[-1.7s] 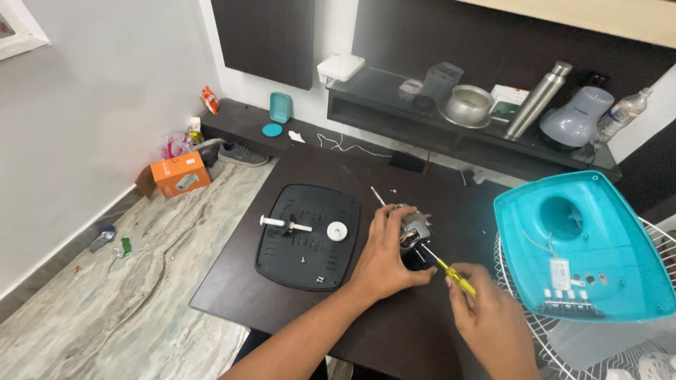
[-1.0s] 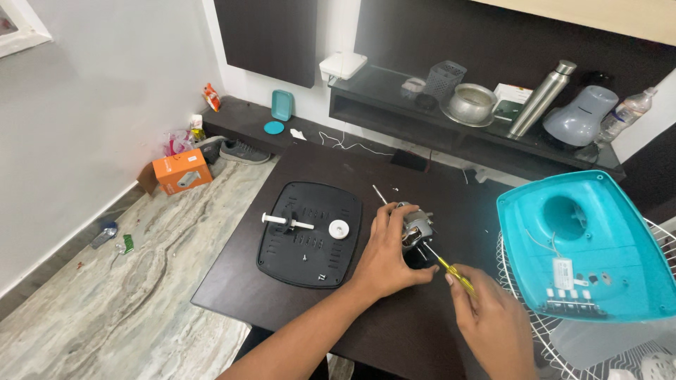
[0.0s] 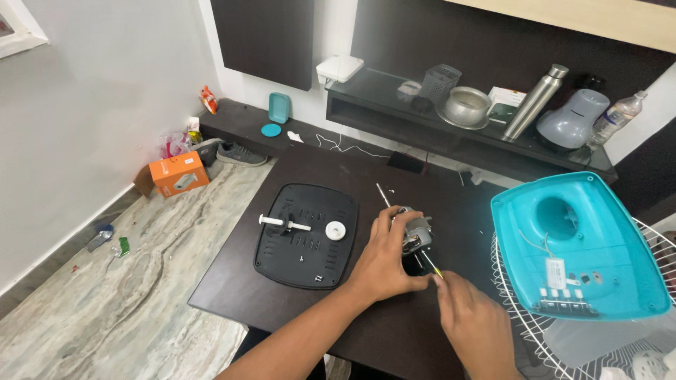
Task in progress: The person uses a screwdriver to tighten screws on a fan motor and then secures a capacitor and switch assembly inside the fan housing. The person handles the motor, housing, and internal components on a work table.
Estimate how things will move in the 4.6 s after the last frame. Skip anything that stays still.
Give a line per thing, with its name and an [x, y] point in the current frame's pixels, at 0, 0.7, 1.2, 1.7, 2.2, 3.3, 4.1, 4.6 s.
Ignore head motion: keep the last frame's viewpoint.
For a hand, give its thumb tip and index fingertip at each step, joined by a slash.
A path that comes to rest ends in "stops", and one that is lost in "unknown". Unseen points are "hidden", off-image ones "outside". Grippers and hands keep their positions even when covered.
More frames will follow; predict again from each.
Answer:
right hand: [439, 283]/[449, 278] [441, 285]/[442, 272] [451, 283]/[431, 283] [445, 289]/[449, 282] [444, 289]/[449, 280] [444, 287]/[449, 284] [450, 276]/[447, 280] [443, 284]/[448, 278]

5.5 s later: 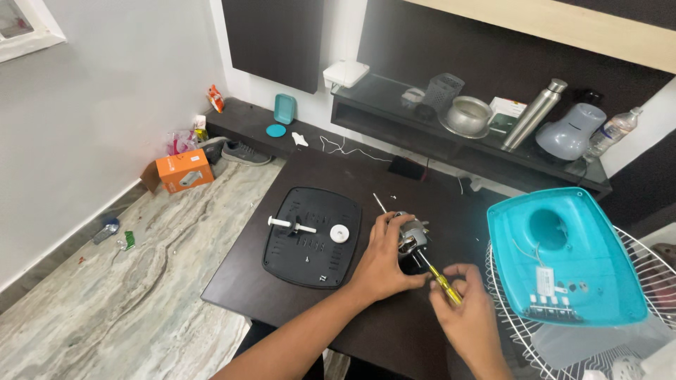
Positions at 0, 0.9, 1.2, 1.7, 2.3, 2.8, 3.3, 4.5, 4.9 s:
yellow-handled screwdriver: [440, 280] [435, 273] [432, 269] [431, 264] [433, 268] [438, 272] [466, 279] [446, 274] [446, 274]
right hand: [435, 286]/[447, 279] [434, 278]/[438, 272] [438, 273]/[426, 281] [431, 279]/[437, 259] [431, 271]/[438, 263] [433, 273]/[434, 269] [465, 292]/[478, 272] [462, 312]/[458, 279] [468, 303]/[467, 273]

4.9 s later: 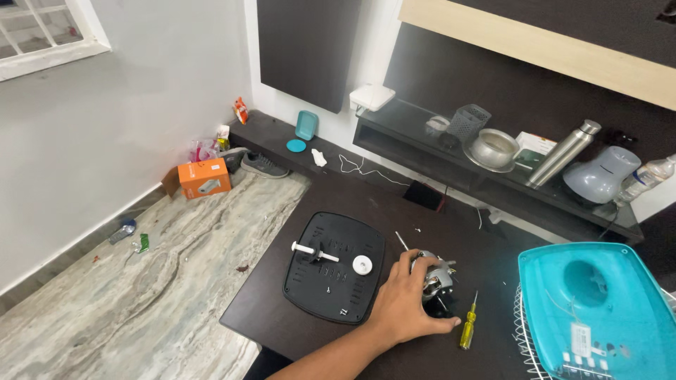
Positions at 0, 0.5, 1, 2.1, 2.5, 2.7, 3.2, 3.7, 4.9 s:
left hand: [454, 327]/[436, 263] [452, 323]/[434, 259] [455, 326]/[437, 263] [311, 276]/[315, 240] [305, 256]/[310, 247] [306, 250]/[310, 243] [303, 255]/[315, 240] [310, 271]/[316, 259] [435, 336]/[435, 321]
right hand: [491, 355]/[490, 320] [497, 345]/[498, 312] [494, 326]/[500, 299] [426, 326]/[431, 293] [426, 325]/[432, 292] [426, 326]/[431, 292] [424, 326]/[433, 292] [426, 328]/[435, 294] [438, 336]/[438, 318]

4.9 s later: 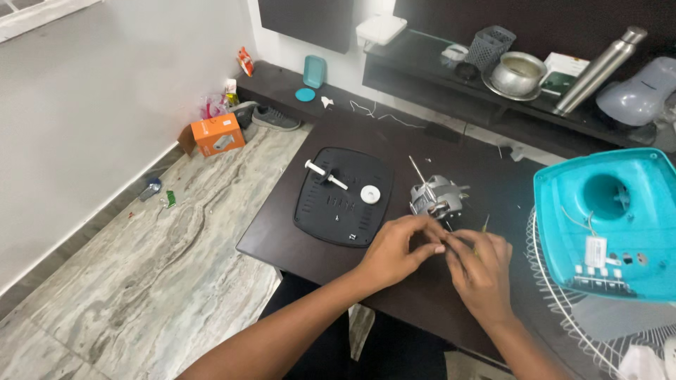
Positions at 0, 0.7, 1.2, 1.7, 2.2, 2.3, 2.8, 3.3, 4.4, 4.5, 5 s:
silver and black fan motor: [437, 201] [437, 201] [448, 203] [439, 188] [430, 187] [430, 189] [437, 194] stops
small metal screw: [443, 242] [459, 241] [483, 225] [480, 222] [462, 223] [458, 217] [449, 218] stops
left hand: [442, 249]/[441, 236] [443, 251]/[445, 202] [449, 248]/[467, 194] [457, 213]/[439, 169] [419, 181]/[419, 166] [422, 185]/[420, 169] [442, 210]/[435, 176] [443, 216]/[434, 176] [446, 216]/[435, 174] stops
right hand: [446, 253]/[446, 235] [462, 248]/[466, 243] [486, 234]/[486, 227] [479, 234]/[482, 223] [459, 232]/[465, 223] [458, 226]/[462, 218] [452, 224]/[455, 220] [459, 224]/[461, 219] stops

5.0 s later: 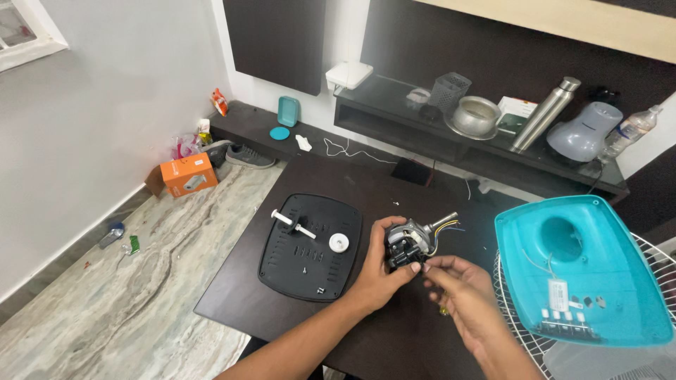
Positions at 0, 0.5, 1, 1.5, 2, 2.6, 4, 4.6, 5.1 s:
silver and black fan motor: [409, 243] [406, 239] [401, 235] [401, 234] [402, 234] [405, 238] [414, 253] [409, 245] [398, 235]
yellow-handled screwdriver: [445, 305] [445, 305] [451, 282] [448, 292] [444, 291] [449, 300] [448, 310] [454, 305] [447, 292]
left hand: [419, 267]/[404, 221] [413, 259]/[396, 217] [413, 254]/[391, 213] [410, 253]/[390, 213] [415, 256]/[393, 213] [418, 259]/[395, 215] [426, 288]/[414, 227] [426, 280]/[408, 219] [413, 261]/[390, 209]
right hand: [429, 268]/[427, 266] [437, 274]/[442, 270] [460, 287]/[457, 273] [439, 290]/[441, 272] [439, 288]/[440, 273] [440, 291]/[441, 274] [443, 303]/[452, 303] [442, 303]/[453, 285] [437, 295]/[449, 284]

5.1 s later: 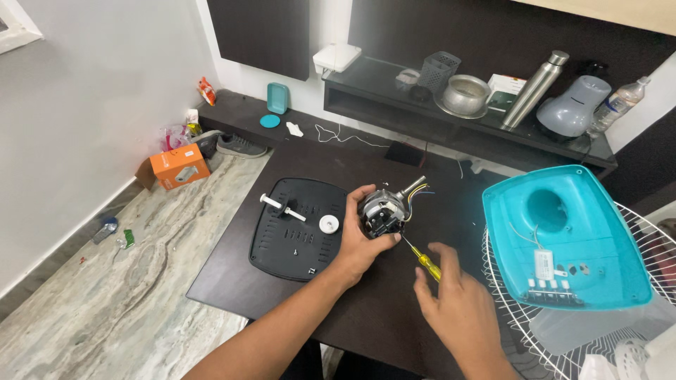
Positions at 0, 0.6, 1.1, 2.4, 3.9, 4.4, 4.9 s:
silver and black fan motor: [382, 212] [381, 211] [382, 212] [396, 224] [396, 228] [393, 222] [393, 222]
yellow-handled screwdriver: [423, 259] [419, 256] [421, 254] [430, 281] [426, 282] stops
left hand: [398, 237]/[374, 188] [398, 237]/[372, 187] [399, 238]/[373, 187] [411, 258]/[395, 195] [411, 264]/[396, 198] [409, 255]/[391, 192] [406, 259]/[391, 194]
right hand: [422, 268]/[434, 257] [419, 265]/[431, 267] [424, 264]/[437, 269] [424, 282]/[435, 278] [422, 283]/[430, 277] stops

